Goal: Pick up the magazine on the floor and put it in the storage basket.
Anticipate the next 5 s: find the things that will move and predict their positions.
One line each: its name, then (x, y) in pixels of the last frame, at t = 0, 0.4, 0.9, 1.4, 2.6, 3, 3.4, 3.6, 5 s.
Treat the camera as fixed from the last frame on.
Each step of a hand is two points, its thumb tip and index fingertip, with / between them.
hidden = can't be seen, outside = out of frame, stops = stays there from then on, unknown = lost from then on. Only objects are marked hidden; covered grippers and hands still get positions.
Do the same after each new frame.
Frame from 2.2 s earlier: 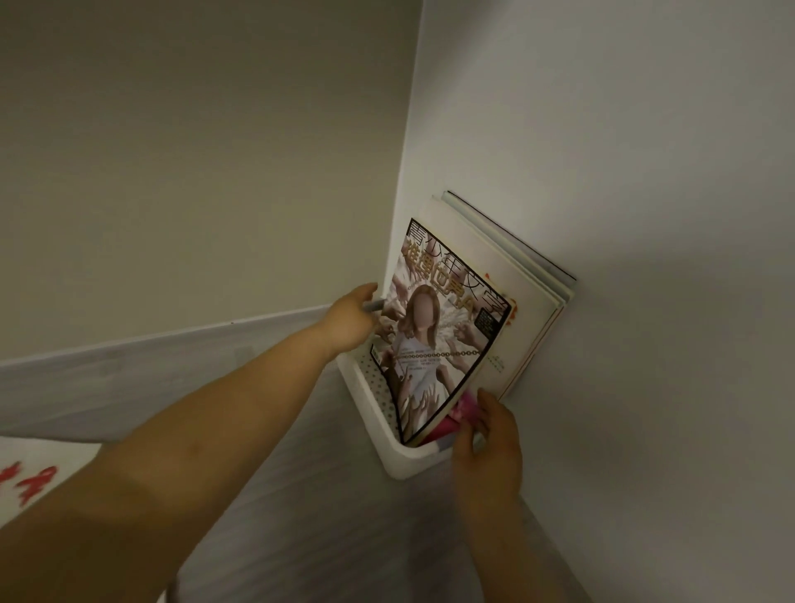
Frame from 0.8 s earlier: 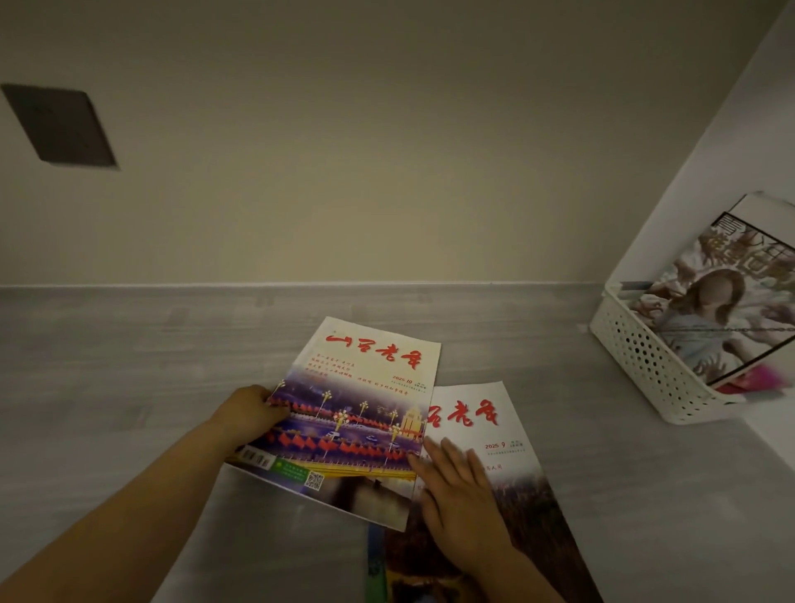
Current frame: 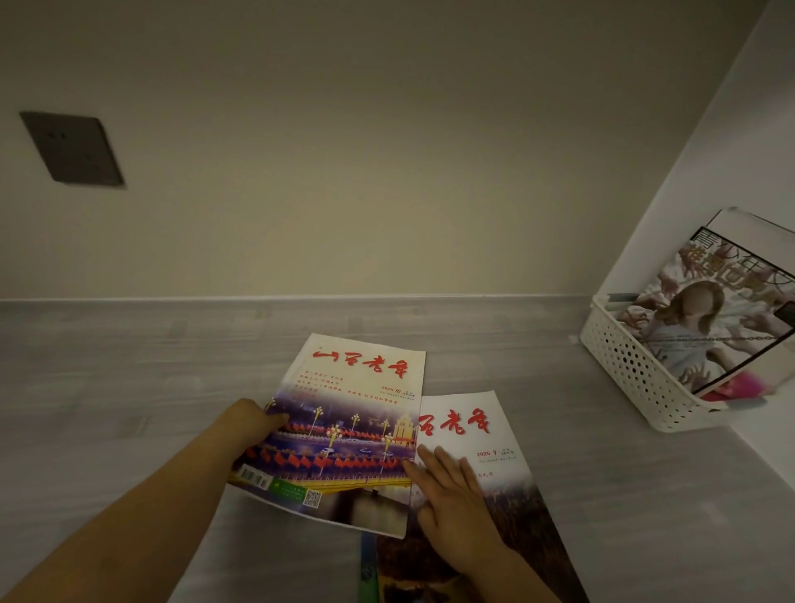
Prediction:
magazine with purple and white cover: (342, 431) (383, 373) (624, 274) (775, 244) (752, 312) stops
left hand: (286, 416)/(268, 426) (319, 362)/(337, 356) (500, 290)/(511, 274) (639, 247)/(633, 245) (656, 303)/(660, 286) (648, 309)/(637, 287) (603, 331)/(604, 317) (547, 368)/(551, 356) (435, 448)/(437, 425)
right hand: (414, 490)/(398, 449) (435, 437)/(453, 410) (617, 367)/(617, 353) (761, 337)/(764, 326) (726, 384)/(732, 381) (748, 384)/(748, 373) (760, 394)/(758, 384) (704, 412)/(700, 399) (501, 520)/(527, 473)

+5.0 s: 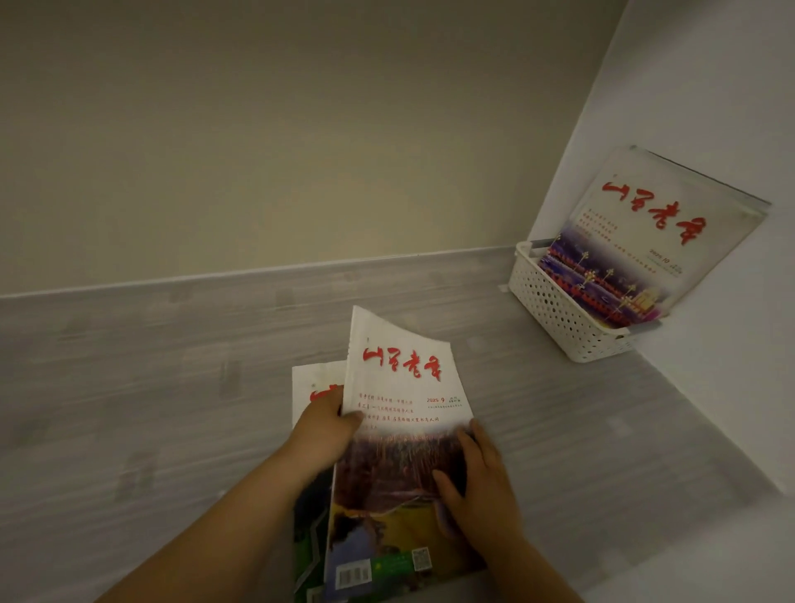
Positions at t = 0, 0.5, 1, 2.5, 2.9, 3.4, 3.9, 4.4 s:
magazine with brown and white cover: (404, 454) (531, 306) (650, 185) (629, 249) (638, 248) stops
magazine with green and white cover: (313, 485) (313, 485) (313, 485) (313, 485) (313, 485) (313, 485) (366, 463) (424, 380)
left hand: (358, 406)/(363, 384) (476, 271)/(480, 252) (579, 169)/(579, 149) (565, 246)/(569, 229) (530, 267)/(530, 261) (297, 454)/(275, 431) (304, 393)/(316, 405) (383, 316)/(395, 273)
right hand: (430, 463)/(453, 416) (586, 357)/(582, 350) (676, 253)/(675, 243) (644, 311)/(649, 306) (634, 323)/(634, 318) (417, 563)/(426, 493) (411, 507)/(421, 439) (508, 440)/(515, 445)

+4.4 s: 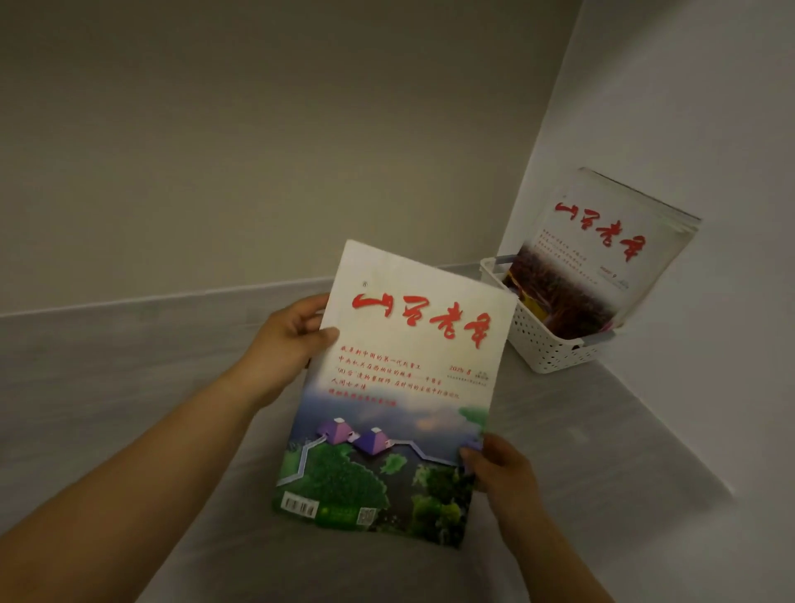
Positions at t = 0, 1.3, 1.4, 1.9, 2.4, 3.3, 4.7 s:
magazine with green and white cover: (397, 395) (574, 248) (566, 250) (565, 277) (567, 280) (592, 307) (689, 383)
white perforated storage basket: (540, 329) (540, 329) (540, 329) (540, 329) (536, 323) (555, 355) (633, 435)
left hand: (332, 330)/(344, 289) (530, 188)/(529, 183) (524, 193)/(524, 188) (518, 215)/(521, 211) (528, 265)/(507, 246) (538, 294)/(509, 281) (566, 344)/(565, 337)
right hand: (460, 449)/(463, 454) (608, 296)/(610, 291) (607, 296)/(611, 292) (583, 322)/(587, 319) (590, 330)/(585, 335) (626, 369)/(623, 364) (748, 477)/(742, 473)

